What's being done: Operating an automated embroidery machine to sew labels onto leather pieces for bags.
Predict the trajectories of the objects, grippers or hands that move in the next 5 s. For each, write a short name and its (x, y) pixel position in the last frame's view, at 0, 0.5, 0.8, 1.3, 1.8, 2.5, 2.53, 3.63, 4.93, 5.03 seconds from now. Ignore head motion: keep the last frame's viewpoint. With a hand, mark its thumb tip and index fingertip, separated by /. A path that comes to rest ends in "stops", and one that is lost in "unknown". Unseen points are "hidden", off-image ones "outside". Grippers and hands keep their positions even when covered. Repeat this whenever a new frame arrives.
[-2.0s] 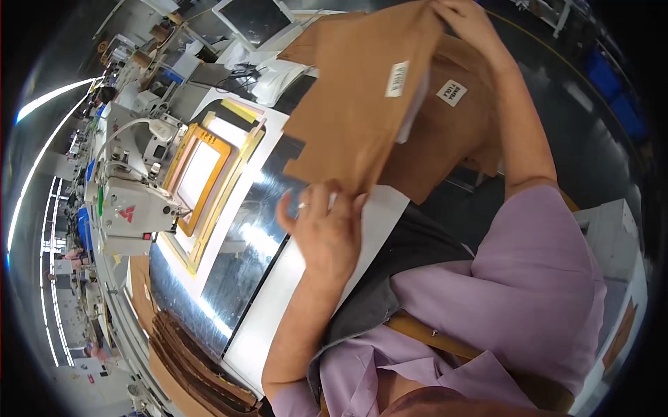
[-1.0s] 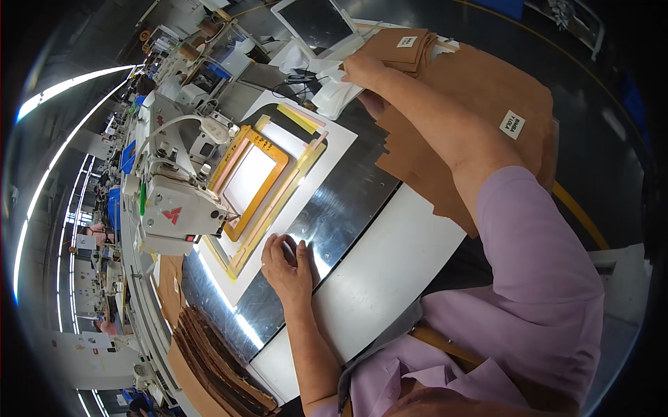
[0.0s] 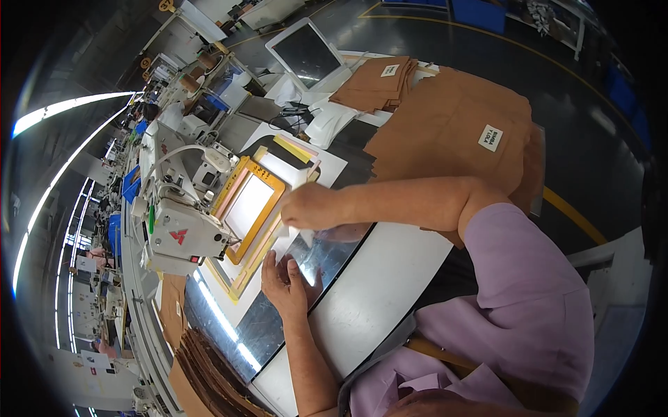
thin white backing strip: (304, 234) (287, 267) (286, 272) (284, 270) (265, 266) (266, 240) (269, 238) (269, 229) (275, 223) (275, 222)
left hand: (294, 260)/(278, 255) (272, 265)/(266, 253) (274, 270)/(273, 258) (281, 275)/(262, 266) (250, 285)/(242, 284) (247, 283)/(238, 280) (255, 279)/(246, 275) (290, 251)/(258, 242) (289, 240)/(258, 235) (289, 239)/(259, 233)
right hand: (290, 223)/(293, 222) (278, 262)/(264, 252) (279, 272)/(283, 270) (280, 270)/(281, 262) (277, 250)/(277, 244) (279, 211)/(282, 207) (279, 209)/(282, 204) (287, 240)/(280, 217) (283, 229)/(283, 203) (284, 229)/(285, 202)

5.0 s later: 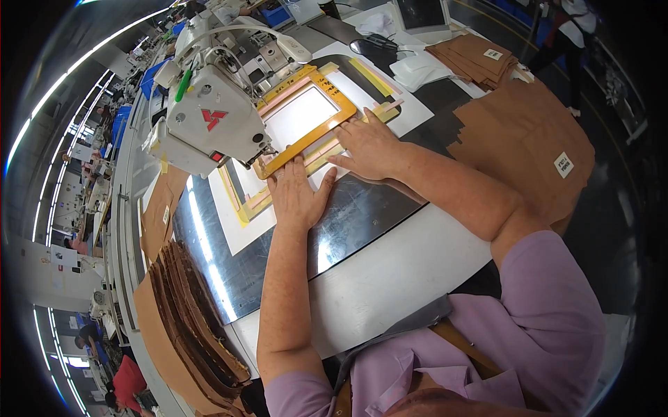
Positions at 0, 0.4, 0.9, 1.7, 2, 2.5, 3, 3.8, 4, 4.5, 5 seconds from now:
thin white backing strip: (318, 148) (321, 150) (316, 147) (312, 146) (305, 153) stops
small brown pocket piece with label: (472, 56) (472, 56) (472, 56) (472, 56) (472, 56) (465, 54) (445, 60) (372, 223) (382, 219) (429, 195) (428, 198)
left hand: (332, 171)/(295, 154) (337, 166)/(296, 148) (334, 163)/(292, 151) (300, 172)/(275, 170) (293, 199)/(266, 184) (295, 228)/(268, 207) (316, 216)/(300, 197) (320, 205)/(319, 199) (253, 234)/(245, 226) (166, 323)/(164, 326) (163, 321)/(162, 325)
right hand: (331, 158)/(339, 130) (337, 159)/(339, 127) (332, 153)/(338, 123) (339, 146)/(352, 109) (370, 140)/(372, 105) (475, 65)/(474, 62) (427, 88)/(425, 88) (346, 192)/(348, 180) (364, 185)/(368, 176) (412, 159)/(413, 151) (407, 143)/(405, 141)

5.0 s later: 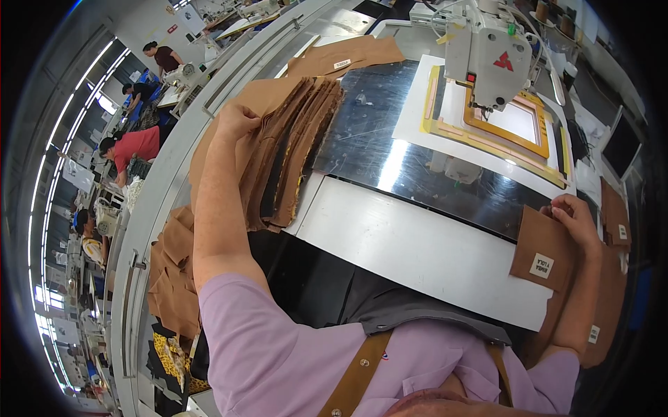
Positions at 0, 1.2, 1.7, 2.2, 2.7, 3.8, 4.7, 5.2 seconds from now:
large plain brown panel: (235, 125) (260, 135) (425, 169) (479, 231) (474, 247) (502, 220) (502, 159) (509, 130)
left hand: (260, 120)/(254, 123) (195, 95)/(201, 103) (489, 225)/(501, 206) (483, 195)/(477, 145) (506, 186)/(502, 169) (449, 133)/(443, 132) (444, 90)/(439, 84) (441, 90)/(438, 81)
right hand: (554, 211)/(554, 209) (518, 209)/(517, 205) (501, 176)/(473, 175) (548, 131)/(516, 130) (582, 211)/(564, 177) (547, 175)/(553, 186) (538, 113)/(542, 120) (543, 94)/(548, 92)

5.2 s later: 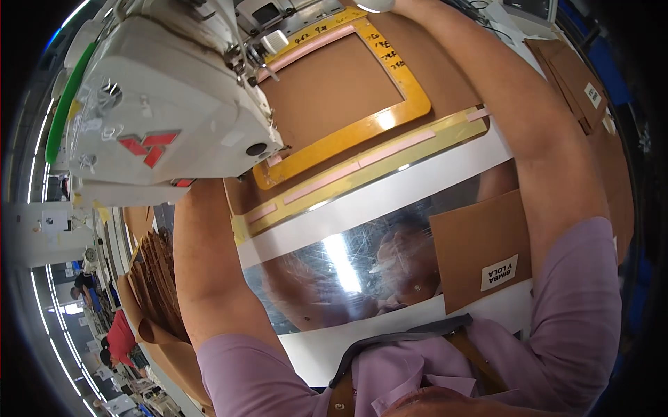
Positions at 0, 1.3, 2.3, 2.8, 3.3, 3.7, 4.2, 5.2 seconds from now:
large plain brown panel: (334, 104) (305, 113) (313, 97) (324, 97) (336, 113) (341, 101) (339, 98) (321, 113)
left hand: (222, 136)/(212, 127) (283, 203)/(236, 174) (285, 202)/(259, 174) (279, 205)/(262, 183) (260, 226)/(249, 206) (254, 224)/(242, 204) (255, 221)/(239, 199) (257, 221)/(247, 203)
right hand: outside (467, 106)/(450, 75) (468, 94)/(453, 62) (472, 94)/(458, 63) (463, 131)/(461, 87) (465, 120)/(464, 91) (465, 124)/(465, 97) (473, 131)/(465, 98)

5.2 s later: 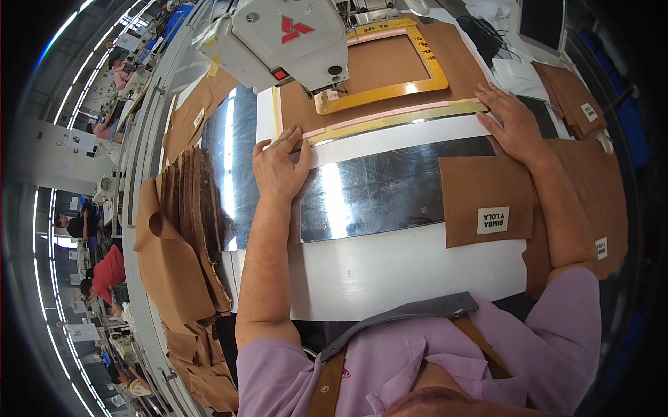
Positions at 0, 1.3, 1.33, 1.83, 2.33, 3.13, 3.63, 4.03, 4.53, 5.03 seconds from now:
small brown pocket piece with label: (485, 201) (485, 201) (485, 201) (485, 201) (488, 201) (444, 218) (444, 186) (438, 161) (403, 83) (382, 79)
large plain brown panel: (378, 73) (379, 79) (380, 78) (445, 39) stops
left hand: (303, 145)/(299, 131) (305, 138)/(291, 125) (305, 138)/(290, 125) (305, 135)/(295, 126) (335, 138)/(322, 130) (413, 170)/(410, 164) (404, 144)/(399, 147) (385, 124)/(380, 126) (315, 95)/(308, 94) (339, 76)/(333, 62)
right hand: (483, 116)/(480, 94) (486, 107)/(480, 85) (486, 107)/(480, 85) (489, 110)/(494, 112) (487, 176)/(496, 159) (468, 173)/(474, 166) (462, 139)/(467, 136) (425, 121)/(430, 117) (387, 51)/(393, 48) (362, 54)/(366, 50)

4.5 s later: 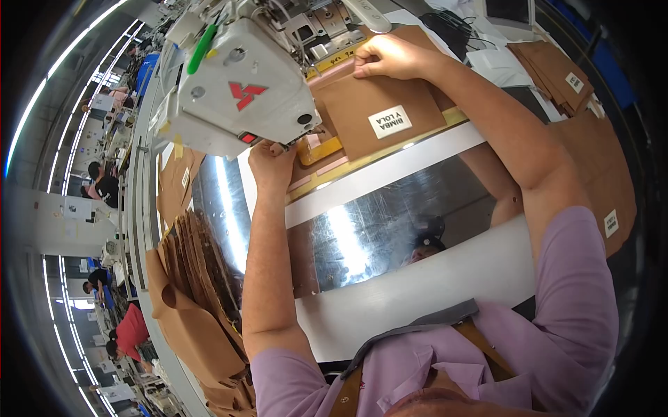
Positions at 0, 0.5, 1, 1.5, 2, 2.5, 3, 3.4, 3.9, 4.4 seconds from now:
small brown pocket piece with label: (378, 109) (354, 113) (362, 109) (364, 103) (364, 103) (362, 103) (370, 101) (369, 100) (356, 98) (341, 110)
left hand: (292, 141)/(285, 141) (312, 115)/(301, 102) (318, 122)/(316, 112) (327, 122)/(319, 107) (328, 119)/(319, 103) (325, 121)/(317, 103) (325, 119)/(319, 103) (329, 118)/(320, 102) (315, 115)/(313, 103) (315, 122)/(311, 110)
right hand: (353, 78)/(359, 73) (330, 85)/(332, 78) (334, 67)/(336, 61) (338, 64)/(339, 57) (339, 64)/(345, 58) (342, 60)/(347, 53) (374, 51)/(379, 45) (382, 47)/(382, 43) (365, 66)/(366, 67) (325, 117)/(312, 89)

